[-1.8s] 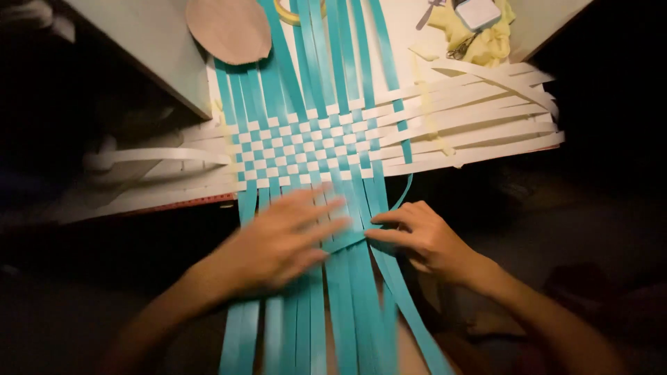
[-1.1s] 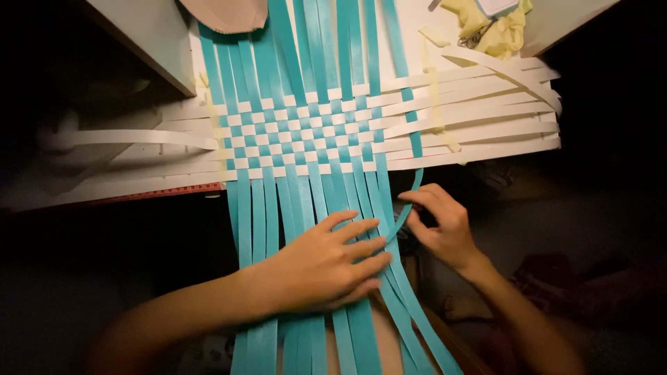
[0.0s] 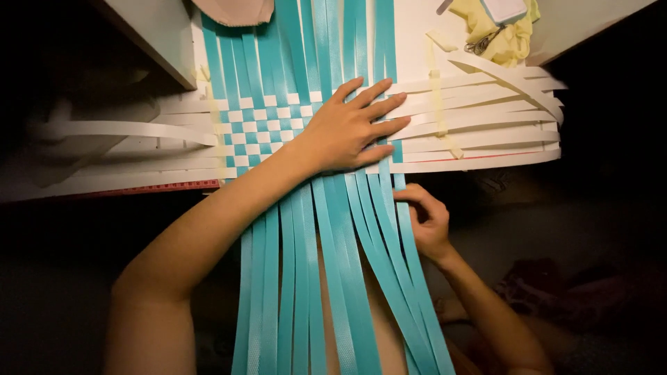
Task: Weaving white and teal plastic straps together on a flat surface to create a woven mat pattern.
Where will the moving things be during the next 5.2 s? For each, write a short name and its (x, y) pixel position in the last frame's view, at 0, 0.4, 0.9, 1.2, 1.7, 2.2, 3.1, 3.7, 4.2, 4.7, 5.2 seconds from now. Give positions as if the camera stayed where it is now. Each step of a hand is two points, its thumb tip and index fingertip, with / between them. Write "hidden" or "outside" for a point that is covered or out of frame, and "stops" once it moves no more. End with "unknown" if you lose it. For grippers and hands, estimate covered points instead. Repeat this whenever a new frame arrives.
left hand: (395, 148)/(406, 124) (394, 147)/(398, 126) (389, 158)/(402, 125) (390, 168)/(400, 123) stops
right hand: (404, 201)/(392, 196) (395, 215)/(393, 195) (392, 213)/(399, 195) (393, 209)/(400, 196) (399, 208)/(404, 192) (402, 193)/(401, 180) (465, 170)/(486, 149) (473, 185)/(494, 170) (436, 168)/(432, 153) (425, 175)/(422, 175) (393, 179)/(384, 177)

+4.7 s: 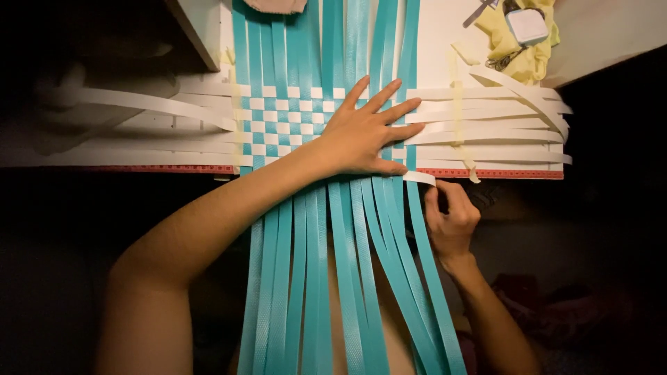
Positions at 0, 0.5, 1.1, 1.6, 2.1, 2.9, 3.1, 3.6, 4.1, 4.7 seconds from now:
left hand: (405, 172)/(419, 129) (406, 172)/(420, 129) (404, 165)/(416, 131) (397, 126)/(411, 118) (259, 259)/(268, 265) (272, 212)/(273, 217) (268, 206)/(267, 213) (195, 177)/(209, 195) (192, 145)/(206, 148) (190, 155)/(206, 156)
right hand: (436, 184)/(433, 185) (405, 186)/(396, 183) (424, 182)/(419, 182) (425, 196)/(420, 196) (393, 195)/(389, 197) (397, 198)/(395, 202) (393, 200)/(392, 204) (366, 180)/(365, 189) (390, 183)/(389, 194) (410, 179)/(406, 179)

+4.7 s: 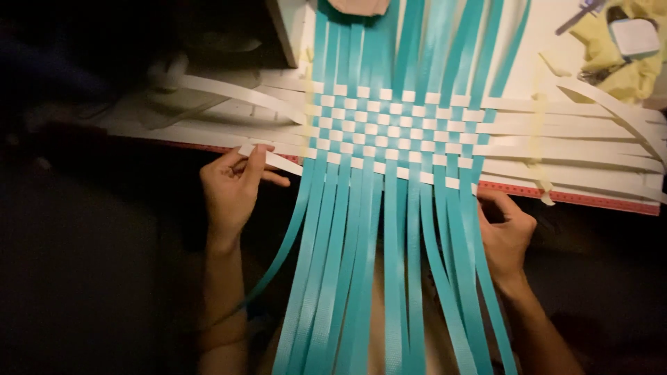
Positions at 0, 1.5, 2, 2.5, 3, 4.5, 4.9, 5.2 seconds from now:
teal plastic strap: (473, 202) (473, 202) (473, 202) (495, 215) (511, 205) (534, 181) (504, 209) (488, 217)
white plastic strap: (473, 189) (453, 184) (462, 184) (487, 189) (492, 200) (477, 178) (470, 184) (468, 211)
left hand: (261, 148)/(274, 150) (253, 202)/(262, 199) (259, 169)/(272, 163) (444, 223)/(494, 214) (417, 220)/(451, 239) (422, 229)/(444, 223) (422, 209)/(442, 203) (420, 210)/(444, 211)
right hand: (471, 195)/(466, 196) (459, 174)/(450, 168) (479, 174)/(476, 164) (479, 177)/(484, 160) (489, 186)/(490, 157) (489, 171)/(483, 158) (474, 191)/(468, 178) (471, 199)/(458, 186)

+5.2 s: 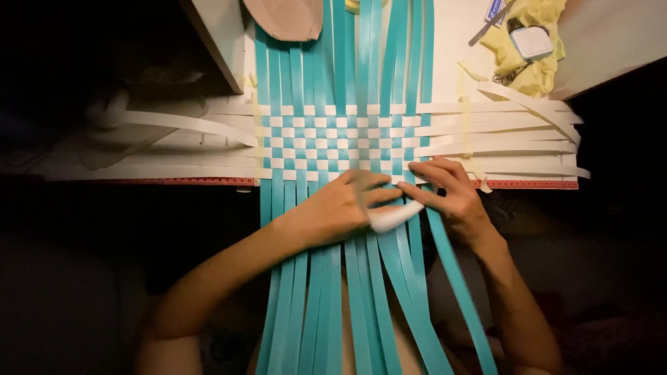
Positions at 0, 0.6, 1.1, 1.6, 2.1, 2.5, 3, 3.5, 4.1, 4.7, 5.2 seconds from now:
white plastic strap: (415, 204) (417, 216) (433, 182) (426, 200) (412, 203) (408, 197) (408, 196) (423, 187) stops
left hand: (373, 210)/(394, 207) (401, 228)/(410, 228) (384, 200)/(388, 203) (400, 243)/(400, 212) (421, 205)/(426, 194) (415, 200)/(413, 189) (418, 191)/(419, 188) (414, 188)/(417, 190) (406, 213)/(415, 195) (395, 199)/(404, 191) (405, 190)/(403, 187)
right hand: (417, 192)/(403, 183) (414, 182)/(398, 177) (436, 189)/(430, 188) (436, 184)/(427, 182) (436, 176)/(429, 185) (438, 181)/(433, 175) (436, 180)/(432, 179) (438, 181)/(434, 178) (438, 182)/(434, 180) (419, 197)/(433, 176) (425, 192)/(436, 178)

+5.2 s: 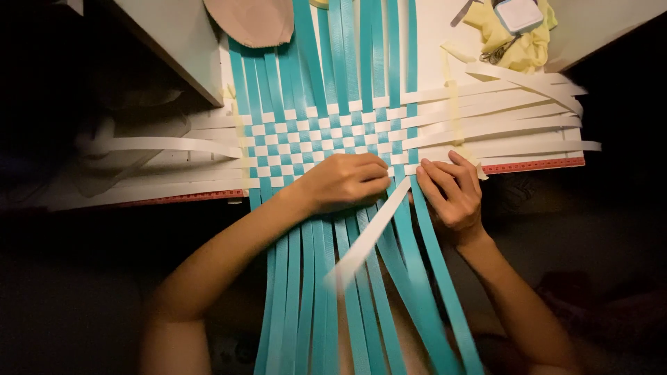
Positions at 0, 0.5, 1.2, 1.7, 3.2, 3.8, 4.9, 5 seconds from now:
teal plastic strap: (419, 196) (419, 196) (419, 196) (421, 194) (412, 208) (425, 185) (456, 144) (458, 149)
white plastic strap: (404, 184) (405, 187) (417, 175) (429, 184) (347, 181) stops
left hand: (388, 185)/(386, 183) (383, 194)/(388, 190) (394, 188)/(414, 174) (414, 193)/(411, 174) (254, 194)/(279, 185) (276, 178)/(278, 184) (273, 139)/(284, 134) (273, 148)/(283, 141)
right hand: (407, 186)/(416, 170) (420, 175)/(413, 170) (426, 182)/(421, 184) (427, 183)/(419, 175) (398, 180)/(374, 176) (375, 181)/(368, 168) (387, 159)/(372, 141) (394, 165)/(378, 144)

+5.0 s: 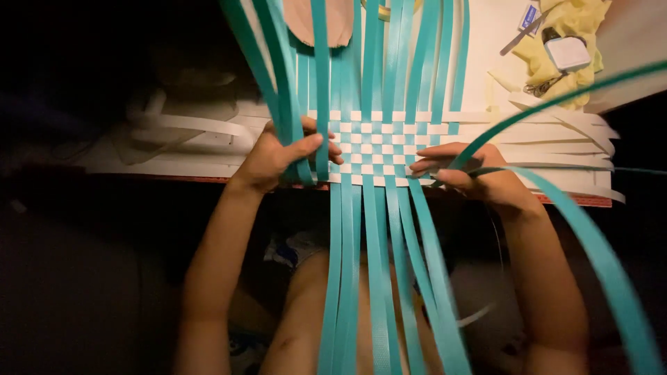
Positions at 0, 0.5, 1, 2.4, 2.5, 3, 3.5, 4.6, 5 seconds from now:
teal plastic strap: (505, 170) (463, 214) (463, 198) stops
white plastic strap: (568, 118) (568, 118) (568, 118) outside (607, 132) (532, 132) (529, 128) (527, 127) (516, 119)
left hand: (327, 142)/(334, 137) (307, 221)/(328, 229) (294, 207)/(320, 194) (216, 161)/(230, 145) (227, 152)/(244, 136) (390, 133)/(411, 121) (410, 114)/(428, 97) (390, 93)/(398, 89) (390, 85)/(408, 79)
right hand: (435, 177)/(419, 155) (433, 225)/(417, 214) (446, 207)/(436, 177) outside (612, 148)/(613, 124) (515, 135)/(507, 111) (495, 117)/(495, 107) (455, 70)/(452, 69) (444, 71)/(435, 74)

